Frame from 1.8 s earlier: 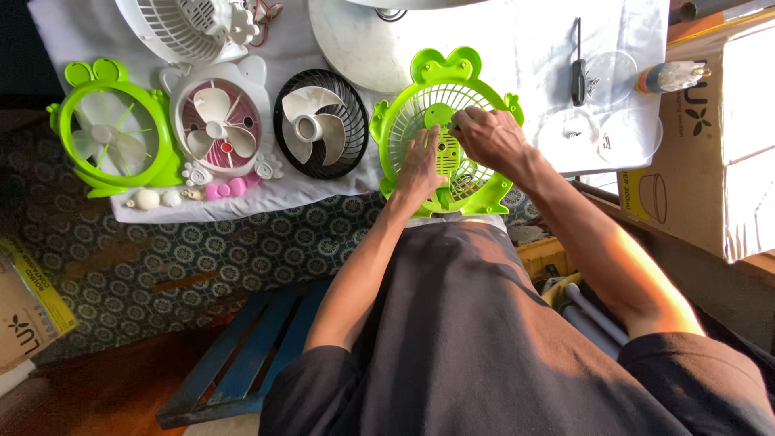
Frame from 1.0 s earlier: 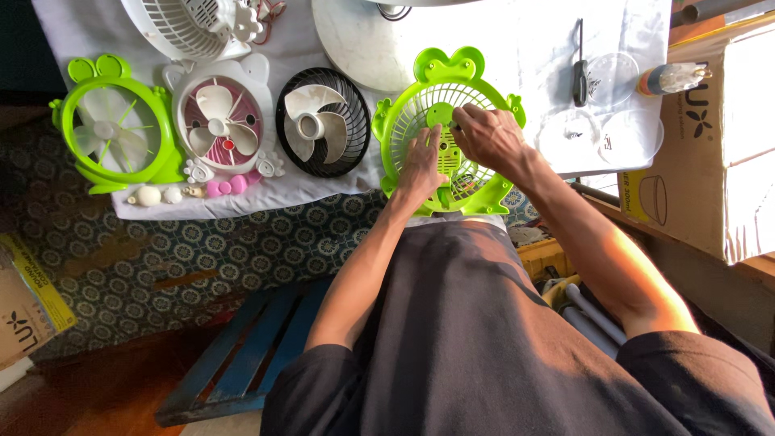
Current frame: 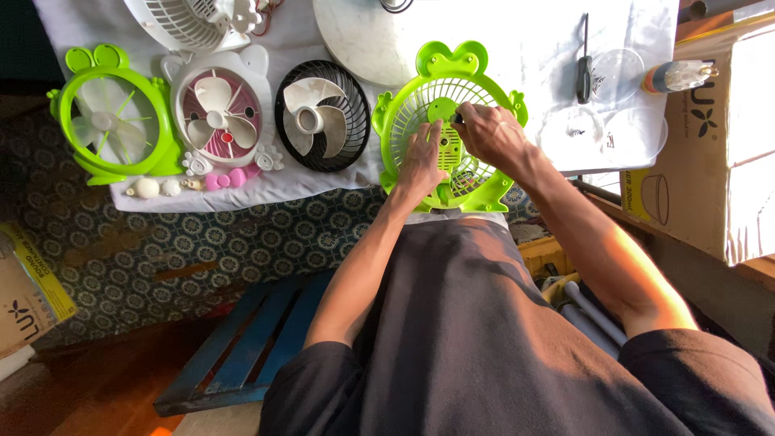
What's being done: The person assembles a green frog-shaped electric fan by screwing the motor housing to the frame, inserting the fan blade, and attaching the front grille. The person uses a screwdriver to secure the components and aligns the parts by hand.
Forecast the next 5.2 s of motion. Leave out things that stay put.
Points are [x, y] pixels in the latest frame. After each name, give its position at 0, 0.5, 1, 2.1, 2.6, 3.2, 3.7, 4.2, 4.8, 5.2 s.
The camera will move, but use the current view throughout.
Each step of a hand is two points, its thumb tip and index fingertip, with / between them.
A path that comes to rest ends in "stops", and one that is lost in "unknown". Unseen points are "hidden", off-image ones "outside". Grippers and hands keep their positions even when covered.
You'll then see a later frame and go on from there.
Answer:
small blue-handled screwdriver: [459, 117] [469, 111] [521, 107] [638, 121] [642, 93] [638, 77] [627, 78] [640, 87] [640, 100] [598, 102]
left hand: [447, 175]/[437, 118] [446, 175]/[436, 117] [476, 137]/[468, 97] [621, 106]/[629, 91] [614, 100]/[621, 84] [606, 96]/[618, 74] [608, 91]/[620, 73] [621, 88]/[626, 75] [615, 100]/[618, 91] [561, 104]/[561, 97]
right hand: [455, 125]/[465, 118] [470, 114]/[474, 112] [541, 114]/[538, 101] [646, 126]/[635, 124] [631, 98]/[631, 94] [632, 73]/[631, 70] [621, 74]/[623, 74] [629, 84]/[628, 85] [616, 97]/[610, 104] [572, 101]/[564, 106]

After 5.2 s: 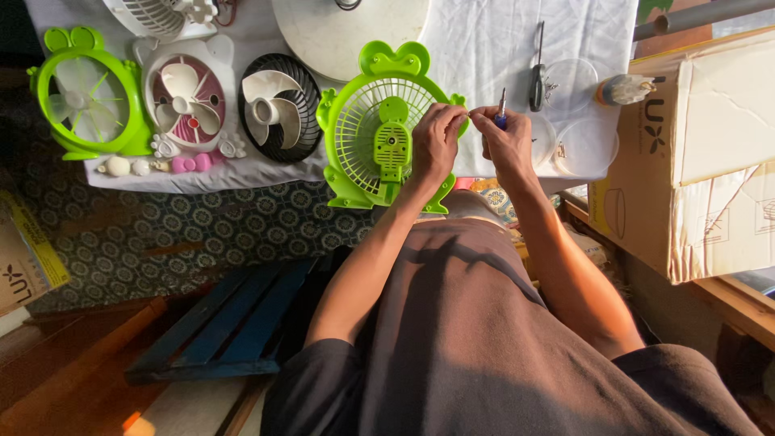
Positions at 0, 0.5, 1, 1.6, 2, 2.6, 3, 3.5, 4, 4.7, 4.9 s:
small blue-handled screwdriver: [500, 116] [432, 121] [386, 107] [363, 100] [361, 104] [358, 101] [361, 101] [367, 110] [366, 108] stops
green frog-shaped rear fan frame with motor housing: [390, 133] [390, 133] [372, 134] [385, 132] stops
left hand: [461, 117]/[462, 110] [395, 123]/[396, 115] [342, 124]/[340, 108] [353, 128]/[353, 106] [352, 129]/[354, 106] [351, 128]/[354, 105] stops
right hand: [475, 114]/[471, 119] [404, 120]/[407, 126] [371, 106]/[380, 106] [356, 101]/[359, 97] [363, 102]/[365, 101] [359, 103]/[358, 101] [360, 108]/[368, 98] [374, 116]/[377, 111] [372, 114]/[377, 109] [372, 112]/[369, 109] [367, 108]/[369, 106]

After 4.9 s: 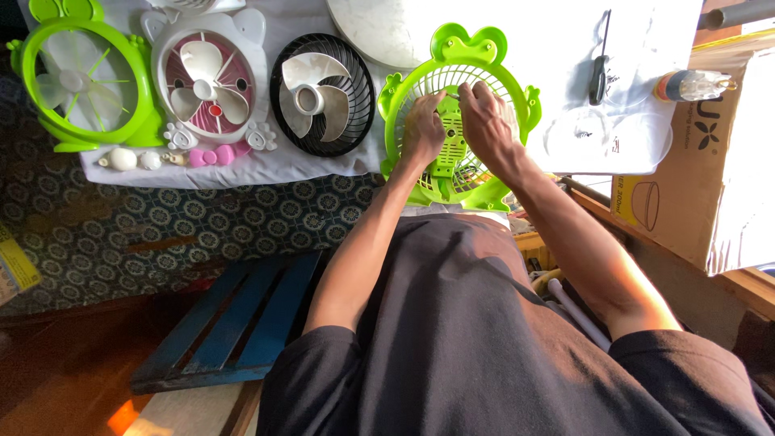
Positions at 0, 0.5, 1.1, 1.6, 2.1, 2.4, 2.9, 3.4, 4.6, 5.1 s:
right hand: [467, 100]/[468, 98] [465, 91]/[466, 84] [466, 87]/[466, 81] [460, 88]/[465, 77] [460, 86]/[464, 76] [469, 90]/[462, 72] [456, 88]/[463, 83] [452, 93]/[465, 95] [451, 95]/[458, 87] [451, 92]/[452, 81]

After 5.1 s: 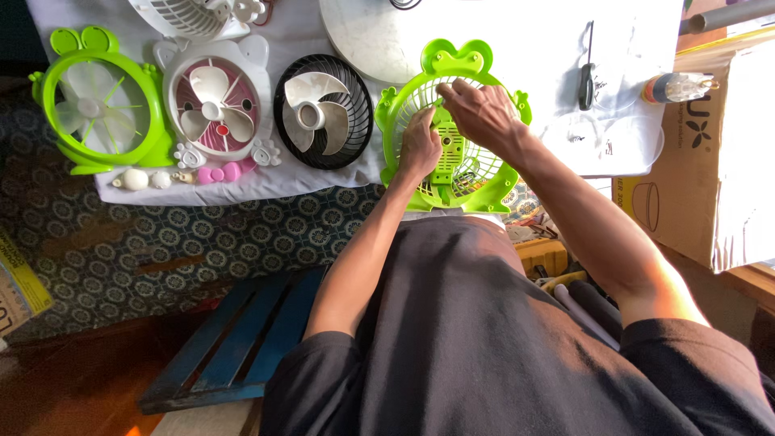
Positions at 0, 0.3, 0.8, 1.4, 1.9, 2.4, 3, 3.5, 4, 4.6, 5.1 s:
right hand: [447, 103]/[447, 93] [455, 100]/[461, 98] [450, 102]/[453, 101] [441, 107]/[453, 103] [452, 101]/[454, 101] [445, 105]/[443, 99] [453, 101]/[442, 94] [446, 105]/[451, 102] [446, 106]/[460, 103] [446, 104]/[459, 105] [445, 105]/[438, 101]

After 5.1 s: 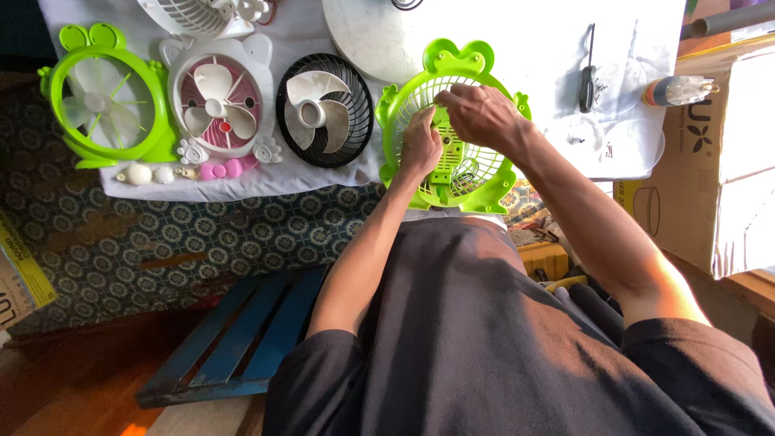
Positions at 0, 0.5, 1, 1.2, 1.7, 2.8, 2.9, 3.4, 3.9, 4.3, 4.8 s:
small blue-handled screwdriver: [442, 102] [449, 100] [453, 99] [456, 99] [455, 101] [495, 126] [504, 131] [590, 151] [636, 147] [661, 129] [658, 95]
left hand: [431, 129]/[431, 106] [430, 129]/[432, 107] [431, 128]/[432, 105] [432, 128]/[432, 106] [434, 127]/[431, 105] [464, 117]/[464, 116] [478, 118]/[478, 117] [587, 132]/[586, 129] [626, 131]/[632, 122] [639, 121]/[642, 113] [623, 118]/[626, 102]
right hand: [447, 105]/[441, 101] [444, 107]/[457, 102] [445, 107]/[455, 95] [446, 105]/[457, 95] [449, 106]/[457, 98] [515, 128]/[513, 124] [523, 132]/[522, 132] [596, 163]/[588, 151] [642, 159]/[633, 148] [653, 129]/[654, 127] [651, 92]/[648, 87]

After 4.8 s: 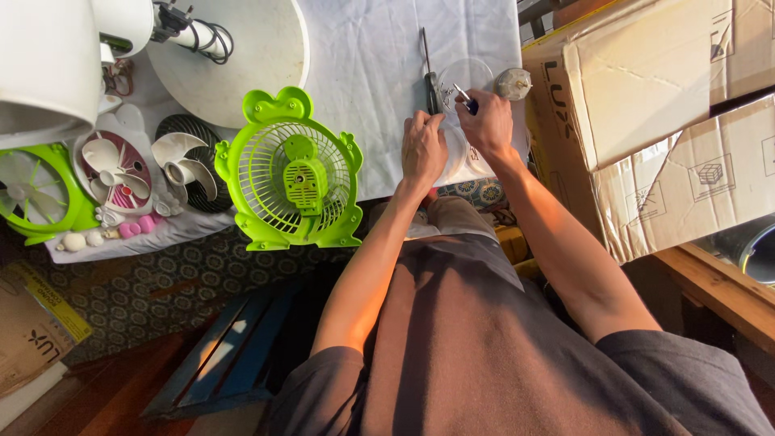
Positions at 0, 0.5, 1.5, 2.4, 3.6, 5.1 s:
small blue-handled screwdriver: [469, 103] [460, 98] [468, 100] [468, 121] [420, 164] [281, 214]
green frog-shaped rear fan frame with motor housing: [291, 177] [291, 177] [291, 177] [291, 177] [291, 177] [296, 160]
left hand: [440, 133]/[440, 115] [440, 130]/[442, 111] [439, 127]/[440, 112] [442, 125]/[441, 123] [390, 173]/[389, 163] [273, 198]/[271, 187]
right hand: [458, 103]/[459, 96] [450, 96]/[452, 90] [459, 100]/[465, 100] [450, 125]/[450, 129] [401, 169]/[402, 173] [284, 221]/[289, 217]

